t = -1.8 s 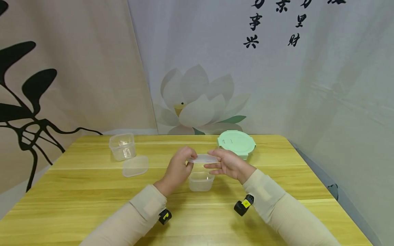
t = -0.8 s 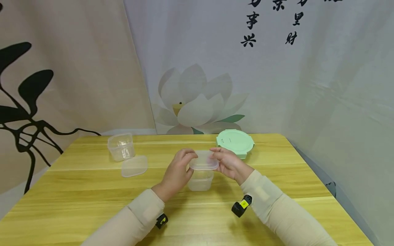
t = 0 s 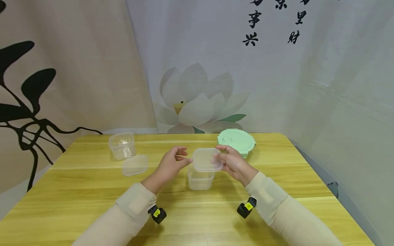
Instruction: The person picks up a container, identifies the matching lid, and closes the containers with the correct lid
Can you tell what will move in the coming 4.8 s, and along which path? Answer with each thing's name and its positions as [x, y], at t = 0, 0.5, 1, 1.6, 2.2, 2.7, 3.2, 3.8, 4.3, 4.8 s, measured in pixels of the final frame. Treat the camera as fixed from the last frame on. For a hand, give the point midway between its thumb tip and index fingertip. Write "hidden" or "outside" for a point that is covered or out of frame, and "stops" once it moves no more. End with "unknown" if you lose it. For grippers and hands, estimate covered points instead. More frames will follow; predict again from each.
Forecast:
translucent square plastic lid: [207, 160] [206, 160] [203, 161] [202, 163] [201, 164] [201, 165] stops
left hand: [186, 154] [189, 152] [189, 152] [189, 156] [188, 157] [188, 158] stops
right hand: [212, 151] [210, 151] [206, 152] [206, 155] [205, 155] [206, 156] [206, 157] [205, 158] stops

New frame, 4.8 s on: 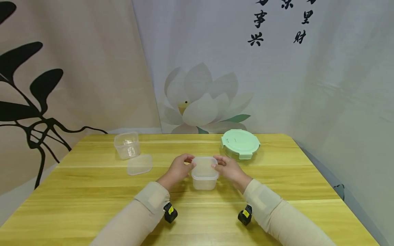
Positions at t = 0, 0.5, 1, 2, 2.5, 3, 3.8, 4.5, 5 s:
translucent square plastic lid: [204, 167] [205, 167] [205, 167] [205, 167] [205, 166] [205, 166] [205, 166] [203, 165] [199, 158]
clear square plastic container: [204, 176] [205, 176] [205, 176] [205, 176] [205, 175] [205, 176] [205, 175] [203, 174] [199, 167]
left hand: [192, 161] [192, 160] [192, 159] [190, 157] [192, 167] [191, 168] [192, 169] [191, 170] [186, 162]
right hand: [209, 161] [210, 161] [210, 158] [210, 158] [212, 168] [212, 170] [213, 171] [210, 172] [206, 163]

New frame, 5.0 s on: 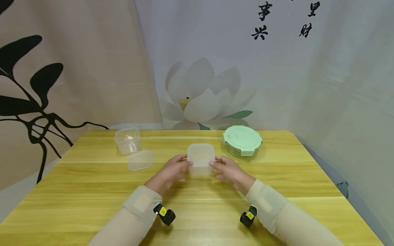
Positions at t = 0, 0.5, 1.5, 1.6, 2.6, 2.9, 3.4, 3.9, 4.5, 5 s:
translucent square plastic lid: [201, 154] [198, 147] [196, 138] [196, 138] [196, 138] stops
clear square plastic container: [201, 164] [198, 156] [196, 147] stops
left hand: [187, 159] [186, 151] [185, 143] [185, 143] [186, 143] [186, 143] [186, 145] [187, 145] [184, 145] [188, 146]
right hand: [207, 160] [205, 151] [202, 143] stops

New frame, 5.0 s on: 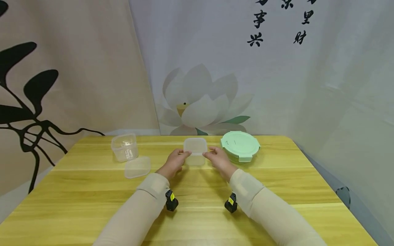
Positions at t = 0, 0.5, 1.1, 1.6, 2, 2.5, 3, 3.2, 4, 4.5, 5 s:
left hand: [185, 151] [178, 153] [169, 158] [152, 157] [138, 154] [125, 152] [117, 149] [110, 148] [105, 149] [106, 150] [109, 149]
right hand: [203, 150] [206, 150] [206, 150] [203, 147] [195, 140] [181, 136] [169, 135] [165, 137] [156, 141] [152, 144] [146, 143]

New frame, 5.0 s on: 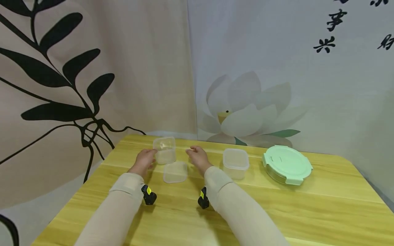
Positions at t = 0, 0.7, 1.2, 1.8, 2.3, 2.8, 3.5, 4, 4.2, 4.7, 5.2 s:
clear square plastic container: [164, 150] [163, 151] [165, 151] [170, 150] [175, 151] [180, 158] [190, 166] [201, 175] [205, 179] [214, 187] [225, 191]
left hand: [151, 151] [150, 154] [152, 153] [156, 151] [162, 153] [165, 159] [175, 167] [185, 176] [188, 181] [199, 187] [210, 190]
right hand: [185, 148] [174, 149] [170, 151] [176, 149] [182, 151] [188, 158] [199, 167] [209, 178] [213, 182] [224, 191] [235, 195]

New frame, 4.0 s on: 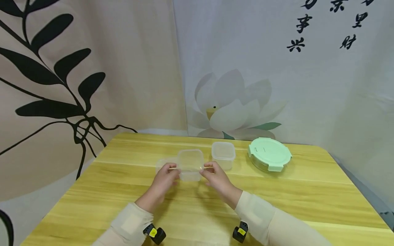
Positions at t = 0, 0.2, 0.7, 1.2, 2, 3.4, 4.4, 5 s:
clear square plastic container: [190, 165] [195, 169] [203, 175] [213, 179] [223, 183] stops
left hand: [176, 168] [179, 171] [189, 176] [199, 178] [209, 183] [211, 185] [174, 167] [154, 159]
right hand: [198, 168] [202, 172] [212, 179] [222, 182] [231, 186] [234, 189] [235, 181] [234, 181]

